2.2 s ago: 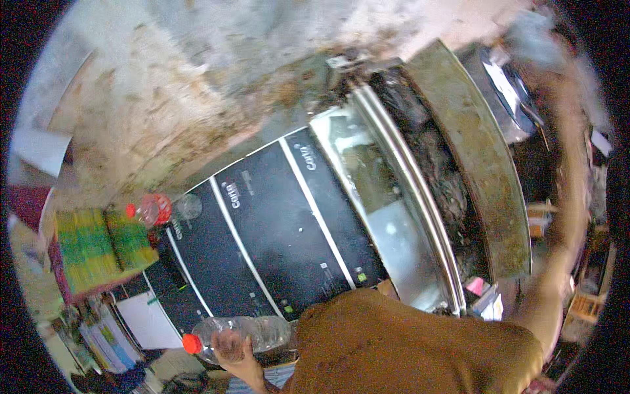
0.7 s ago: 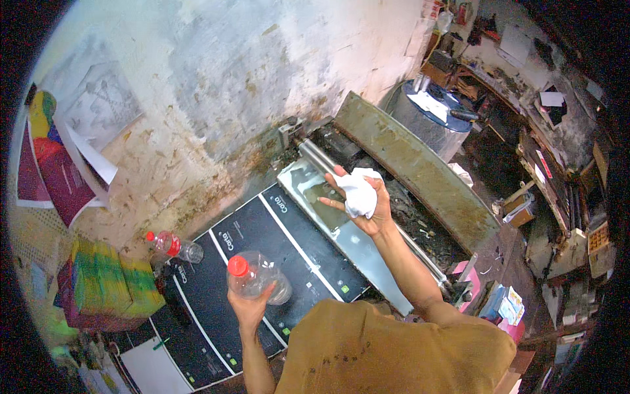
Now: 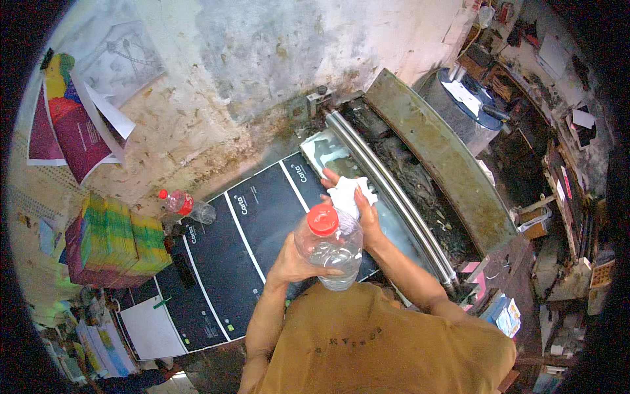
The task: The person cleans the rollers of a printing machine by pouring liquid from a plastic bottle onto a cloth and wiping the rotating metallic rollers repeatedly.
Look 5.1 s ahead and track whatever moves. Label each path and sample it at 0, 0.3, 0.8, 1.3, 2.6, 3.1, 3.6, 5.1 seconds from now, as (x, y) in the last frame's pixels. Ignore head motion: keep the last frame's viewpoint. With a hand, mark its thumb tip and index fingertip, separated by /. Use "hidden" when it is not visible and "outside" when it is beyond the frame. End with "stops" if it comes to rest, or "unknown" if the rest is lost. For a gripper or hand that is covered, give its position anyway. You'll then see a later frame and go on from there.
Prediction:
large clear plastic bottle with red cap: (330, 246) (336, 246) (343, 259) (352, 258) (289, 268) (282, 236) (275, 237) (275, 237)
white cloth: (350, 194) (353, 192) (362, 200) (365, 199) (415, 181) (390, 189) (370, 211) (349, 208)
left hand: (338, 275)/(329, 212) (340, 275)/(333, 201) (345, 286)/(347, 241) (358, 277)/(358, 238) (304, 284)/(279, 238) (295, 240)/(270, 224) (267, 241)/(246, 232) (347, 228)/(337, 213)
right hand: (359, 186)/(332, 175) (368, 182)/(340, 184) (370, 181)/(355, 182) (378, 182)/(361, 184) (431, 167)/(415, 165) (407, 172)/(389, 170) (385, 192)/(366, 194) (366, 194)/(347, 190)

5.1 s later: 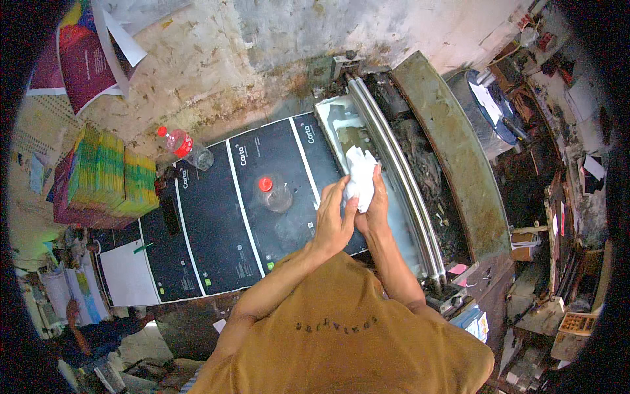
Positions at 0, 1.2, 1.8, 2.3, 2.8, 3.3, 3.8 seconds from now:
large clear plastic bottle with red cap: (274, 193) (274, 193) (274, 193) (274, 193) (274, 193) (274, 193) (287, 171)
white cloth: (360, 177) (362, 176) (379, 185) (375, 191) (379, 193) (436, 187) (443, 197)
left hand: (355, 197)/(347, 179) (353, 201)/(351, 186) (368, 185)/(372, 167) (363, 185)/(355, 168) (366, 215)/(366, 196) (291, 211)/(244, 199) (296, 187)/(279, 166)
right hand: (381, 167)/(360, 158) (382, 174)/(363, 164) (399, 171)/(374, 166) (395, 174)/(370, 176) (377, 188)/(376, 187) (450, 177)/(438, 176) (455, 190)/(445, 187)

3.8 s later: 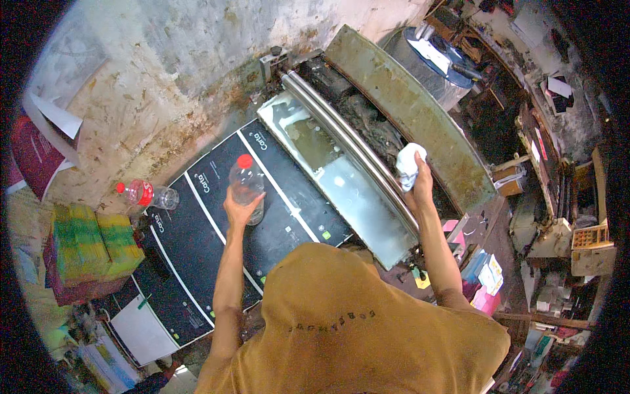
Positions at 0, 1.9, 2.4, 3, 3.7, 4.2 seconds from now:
large clear plastic bottle with red cap: (247, 187) (270, 208) (270, 207) (290, 176) (289, 173) (261, 204)
white cloth: (408, 164) (361, 141) (377, 140) (374, 146) (375, 161) (353, 164)
left hand: (261, 200)/(239, 184) (284, 217)/(261, 197) (286, 223)/(263, 202) (305, 192)/(287, 163) (301, 188)/(285, 161) (279, 217)/(253, 199)
right hand: (418, 154)/(407, 153) (355, 144)/(354, 133) (384, 126)/(364, 131) (369, 142)/(367, 140) (381, 166)/(373, 154) (364, 166)/(353, 162)

